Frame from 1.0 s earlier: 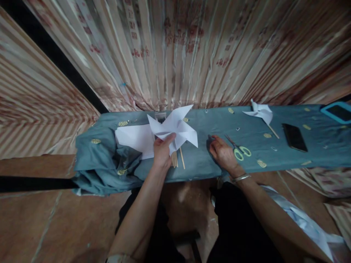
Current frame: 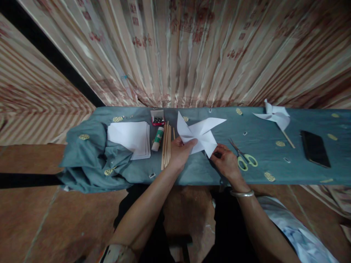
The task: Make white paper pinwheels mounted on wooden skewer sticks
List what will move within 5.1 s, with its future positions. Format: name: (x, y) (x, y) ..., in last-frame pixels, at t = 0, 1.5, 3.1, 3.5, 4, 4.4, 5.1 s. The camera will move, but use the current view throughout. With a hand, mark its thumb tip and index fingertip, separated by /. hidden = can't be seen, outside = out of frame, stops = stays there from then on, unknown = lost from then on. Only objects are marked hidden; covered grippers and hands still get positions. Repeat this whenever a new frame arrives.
white paper pinwheel: (198, 136) (210, 144) (209, 144) (211, 147) (211, 149) (209, 150) (208, 150)
left hand: (199, 140)/(195, 136) (212, 147)/(209, 145) (211, 148)/(208, 147) (214, 150)/(208, 149) (214, 151)/(208, 150) (211, 151)/(207, 150) (208, 150)/(206, 147)

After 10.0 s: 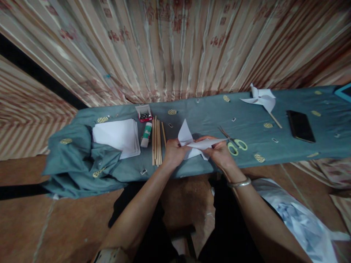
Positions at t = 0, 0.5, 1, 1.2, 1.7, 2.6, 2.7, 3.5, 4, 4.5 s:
white paper pinwheel: (192, 145) (193, 145) (193, 143) (193, 143) (193, 142) (194, 142) (194, 142) (197, 141) stops
left hand: (194, 145)/(193, 141) (193, 144)/(193, 140) (196, 143)/(195, 139) (195, 143)/(195, 138) (194, 144)/(194, 139) (194, 143)/(194, 139) (194, 143)/(194, 139) (201, 141)/(195, 141) stops
right hand: (196, 148)/(196, 143) (196, 147)/(197, 144) (195, 146)/(196, 140) (195, 145)/(196, 141) (195, 145)/(197, 142) (194, 145)/(196, 141) (194, 145)/(196, 141) (200, 143)/(200, 144) stops

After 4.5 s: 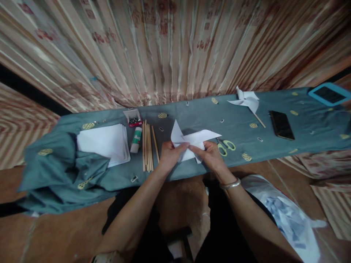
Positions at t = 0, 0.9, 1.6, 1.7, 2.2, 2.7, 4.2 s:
right hand: (188, 147)/(190, 148) (189, 148)/(190, 149) (188, 150)/(188, 149) (188, 151)/(189, 150) (187, 152)/(187, 151) (188, 149)/(189, 149) (182, 150)/(185, 149)

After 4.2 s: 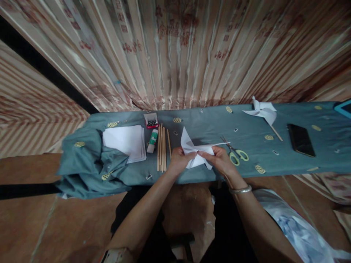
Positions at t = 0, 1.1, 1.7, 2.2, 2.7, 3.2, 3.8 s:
white paper pinwheel: (197, 151) (133, 120) (109, 127) (102, 131) (109, 130) (147, 136) (175, 146)
small metal thumbtack: (197, 152) (133, 120) (109, 127) (103, 132) (109, 131) (148, 137) (176, 148)
left hand: (200, 153)/(195, 151) (136, 121)/(133, 120) (111, 127)/(107, 123) (104, 132)/(101, 129) (109, 132)/(109, 129) (147, 139)/(146, 136) (177, 148)/(175, 147)
right hand: (197, 155)/(200, 154) (189, 151)/(189, 142) (188, 152)/(189, 143) (182, 145)/(181, 140) (168, 141)/(172, 144) (166, 131)/(169, 125) (175, 149)/(178, 146)

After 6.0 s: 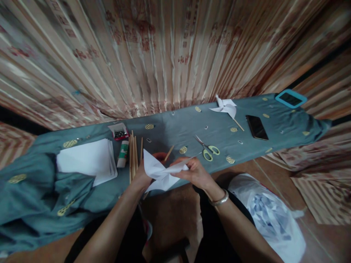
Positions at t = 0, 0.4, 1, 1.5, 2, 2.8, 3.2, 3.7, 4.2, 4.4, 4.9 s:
white paper pinwheel: (163, 173) (171, 175) (175, 177) (176, 178) (176, 177) (177, 176) (177, 176) (178, 174) (179, 165) (176, 162) (176, 159)
wooden skewer stick: (158, 171) (162, 175) (168, 171) (170, 172) (171, 170) (172, 169) (171, 169) (172, 168) (163, 170) (159, 170) (152, 171)
left hand: (169, 161)/(167, 158) (172, 166)/(171, 163) (172, 171)/(175, 170) (172, 171)/(175, 169) (173, 171)/(176, 172) (168, 166)/(176, 172) (167, 167)/(176, 172) (165, 167)/(173, 170) (165, 168)/(174, 169) (171, 168)/(173, 173) (173, 163)/(170, 166)
right hand: (171, 174)/(171, 171) (180, 174)/(176, 173) (184, 174)/(179, 167) (186, 174)/(180, 168) (184, 174)/(180, 168) (185, 173)/(181, 167) (185, 173)/(182, 168) (184, 173)/(182, 166) (180, 167)/(182, 161) (179, 163)/(182, 158) (175, 160)/(177, 157)

